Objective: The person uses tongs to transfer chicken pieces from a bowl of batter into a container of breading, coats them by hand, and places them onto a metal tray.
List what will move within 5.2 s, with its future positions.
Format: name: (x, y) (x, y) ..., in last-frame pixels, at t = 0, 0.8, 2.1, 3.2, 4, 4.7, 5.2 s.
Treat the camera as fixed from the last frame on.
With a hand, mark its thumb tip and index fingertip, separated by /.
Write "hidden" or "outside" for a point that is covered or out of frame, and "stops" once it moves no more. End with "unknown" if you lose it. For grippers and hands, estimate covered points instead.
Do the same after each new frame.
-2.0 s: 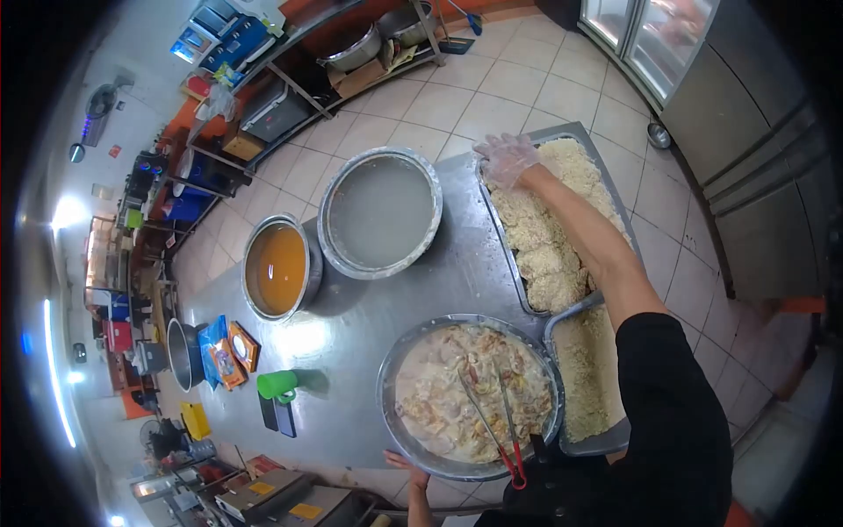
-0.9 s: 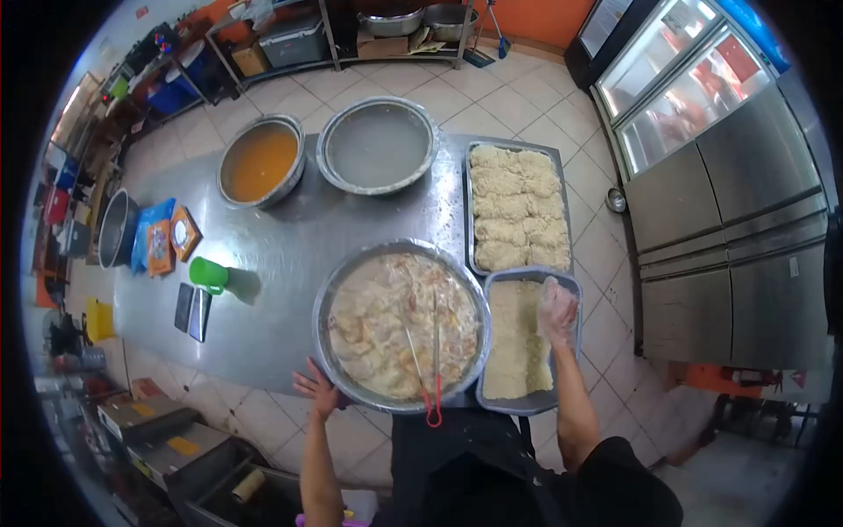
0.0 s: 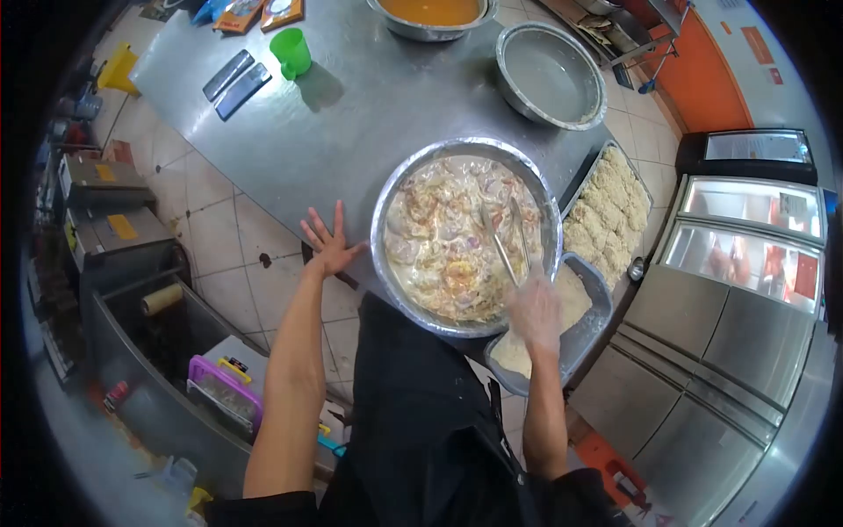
metal tongs with red handle: (515, 257) (563, 231) (528, 226) (510, 233) (580, 306) (510, 299) (487, 287)
chicken piece: hidden hidden hidden (478, 197) (539, 240) (571, 301) (571, 301)
left hand: (368, 242)/(333, 204) (370, 242)/(336, 202) (368, 243)/(335, 202) (365, 242)/(335, 200) (352, 243)/(333, 202) (332, 223)/(334, 201) (323, 214)/(325, 195)
right hand: (517, 287)/(536, 268) (600, 249)/(596, 229) (563, 254)/(561, 222) (540, 257)/(542, 238) (600, 356)/(597, 335) (540, 343)/(557, 324) (539, 330)/(525, 330)

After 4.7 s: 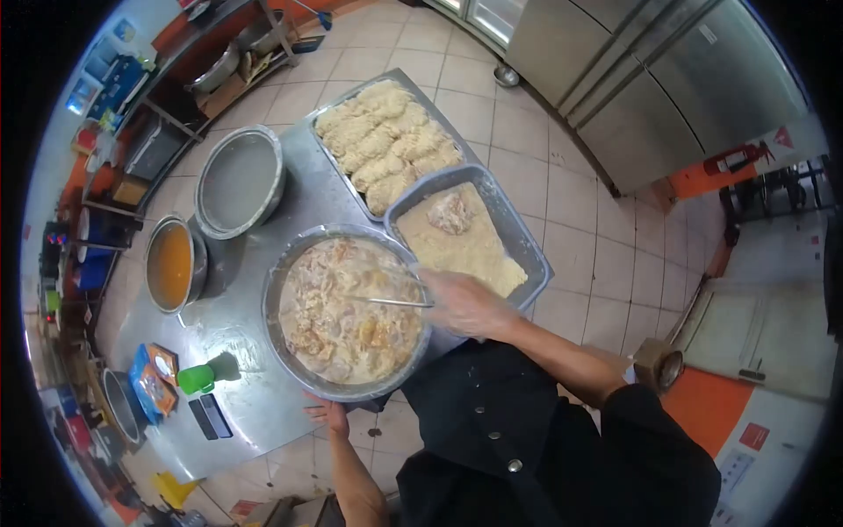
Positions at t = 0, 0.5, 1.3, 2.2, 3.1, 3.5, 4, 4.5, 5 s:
metal tongs with red handle: (411, 292) (398, 307) stops
chicken piece: (449, 213) (449, 213) hidden hidden (453, 234) (480, 259) (469, 243) (457, 228) (470, 240)
right hand: (429, 306)/(426, 274) (476, 253)/(480, 261) (456, 201)/(457, 200) (439, 215)/(442, 206) (465, 256)/(463, 224) (482, 248)/(480, 248) (454, 233)/(457, 212) (459, 233)/(453, 217) (485, 249)/(468, 231)

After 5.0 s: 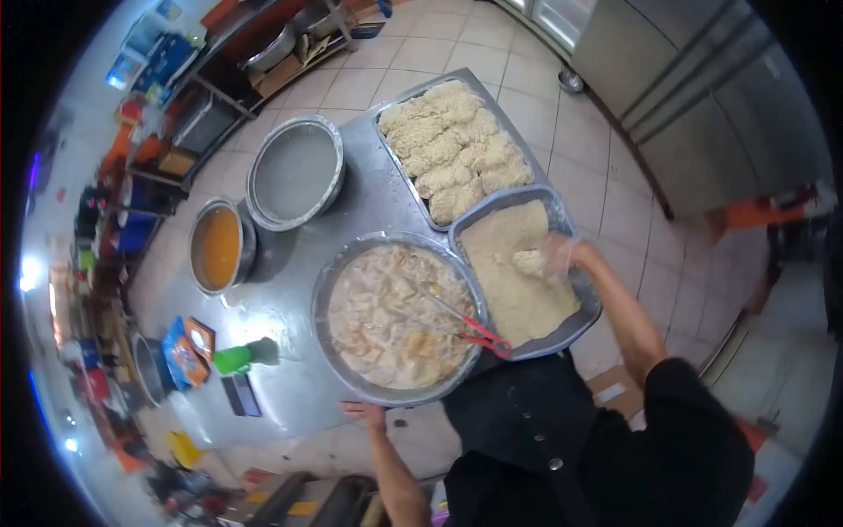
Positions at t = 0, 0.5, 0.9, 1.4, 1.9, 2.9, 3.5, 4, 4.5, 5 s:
metal tongs with red handle: (450, 320) (450, 320) (450, 320) (450, 320) (450, 320) (450, 320) (445, 307) (427, 273) (394, 271) (422, 299)
chicken piece: (529, 261) (527, 232) (505, 177) (445, 92) stops
left hand: (373, 393)/(343, 392) (368, 400)/(351, 391) (367, 387)/(348, 385) (371, 394)/(349, 400) (374, 392)/(348, 400) (372, 386)/(343, 395) (370, 375)/(338, 385) (365, 378)/(338, 388) (360, 382)/(338, 389) (358, 382)/(336, 389)
right hand: (543, 273)/(529, 252) (540, 242)/(522, 219) (521, 171)/(509, 153) (442, 82)/(446, 80) (436, 83)/(436, 69) (496, 149)/(502, 152) (458, 331)/(457, 308) (426, 284)/(429, 271) (400, 277)/(398, 265) (426, 305)/(418, 294)

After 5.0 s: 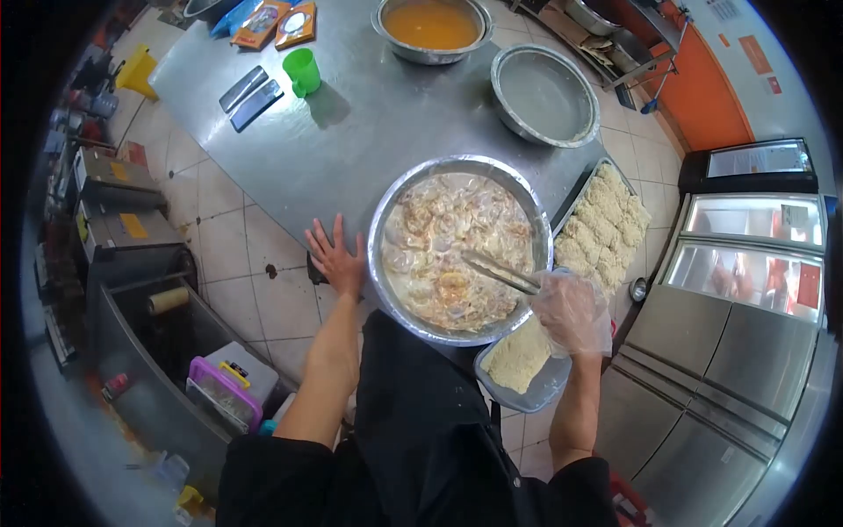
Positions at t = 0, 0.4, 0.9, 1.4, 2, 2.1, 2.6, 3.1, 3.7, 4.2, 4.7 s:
metal tongs with red handle: (516, 278) (511, 216) (558, 229) (630, 305) (556, 364) (548, 347) (487, 311) stops
chicken piece: hidden (466, 223) (486, 231) (545, 258) (556, 313) (556, 313) (556, 313) hidden hidden hidden (541, 341)
left hand: (360, 233)/(339, 212) (360, 233)/(339, 214) (359, 234)/(337, 213) (362, 235)/(341, 214) (365, 239)/(345, 213) (366, 241)/(348, 215) (368, 243)/(344, 218) (351, 237)/(330, 215) (358, 240)/(331, 219) (346, 240)/(323, 221) (365, 239)/(357, 216)
right hand: (539, 294)/(542, 281) (524, 219)/(526, 219) (604, 227)/(605, 231) (665, 336)/(670, 314) (570, 394)/(585, 378) (556, 380)/(576, 359) (529, 355)/(524, 367) (550, 349)/(533, 341) (568, 304)/(572, 302) (535, 322)/(539, 324) (534, 346)/(547, 333)

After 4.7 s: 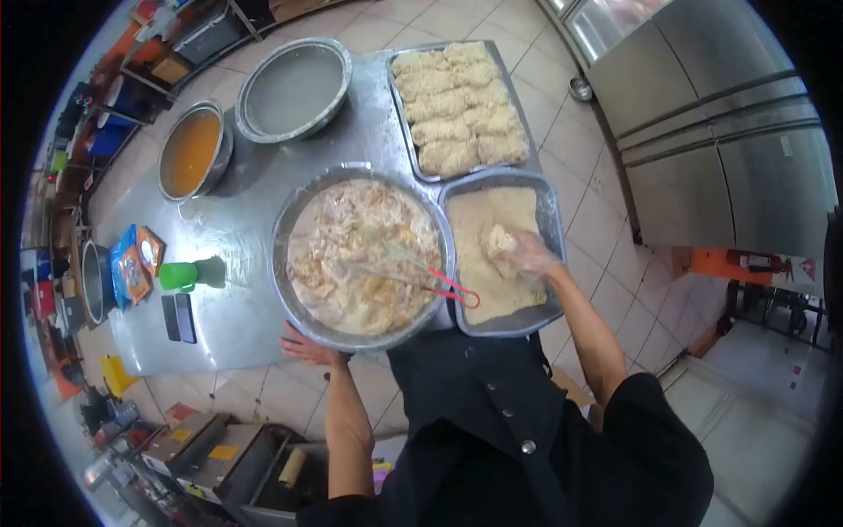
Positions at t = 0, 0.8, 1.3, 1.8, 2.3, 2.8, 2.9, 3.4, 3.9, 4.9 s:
metal tongs with red handle: (419, 278) (419, 278) (419, 278) (419, 278) (419, 278) (419, 278) (419, 278) (419, 278) (419, 278) (379, 237)
chicken piece: (498, 242) (517, 235) (507, 249) (508, 227) (505, 238) (499, 141) (501, 140) (488, 133) stops
right hand: (495, 253)/(502, 227) (495, 229)/(505, 220) (498, 249)/(512, 226) (503, 237)/(508, 218) (505, 226)/(497, 219) (511, 141)/(503, 142) (506, 132)/(501, 138) (495, 132)/(499, 121) (518, 173)/(517, 176) (383, 239)/(391, 225)

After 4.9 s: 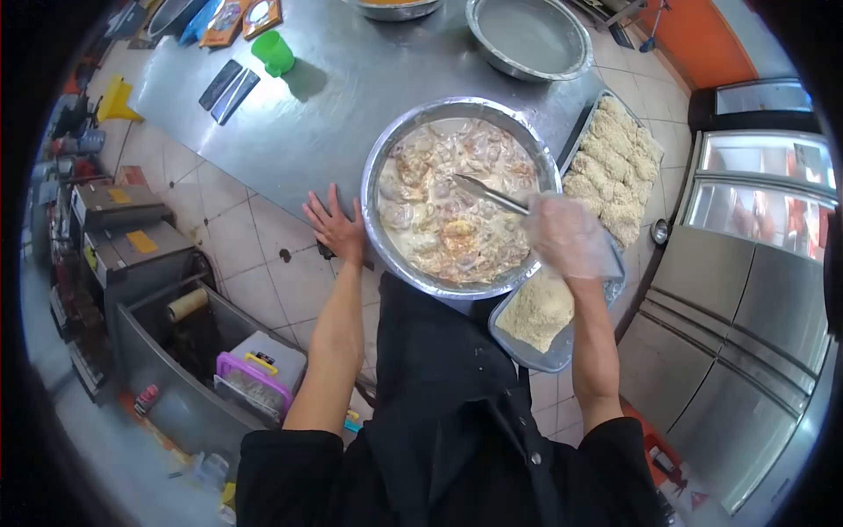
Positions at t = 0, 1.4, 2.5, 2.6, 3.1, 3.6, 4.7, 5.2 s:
metal tongs with red handle: (511, 204) (580, 204) (652, 284) (656, 305) (559, 287) (491, 255) stops
chicken piece: hidden (501, 197) (583, 226) (604, 245) (579, 265) (579, 265) hidden hidden
right hand: (529, 214)/(541, 210) (604, 227)/(608, 217) (672, 323)/(670, 313) (666, 346)/(668, 333) (567, 321)/(588, 302) (562, 311)/(558, 318) (607, 265)/(610, 265) (568, 258)/(575, 261)

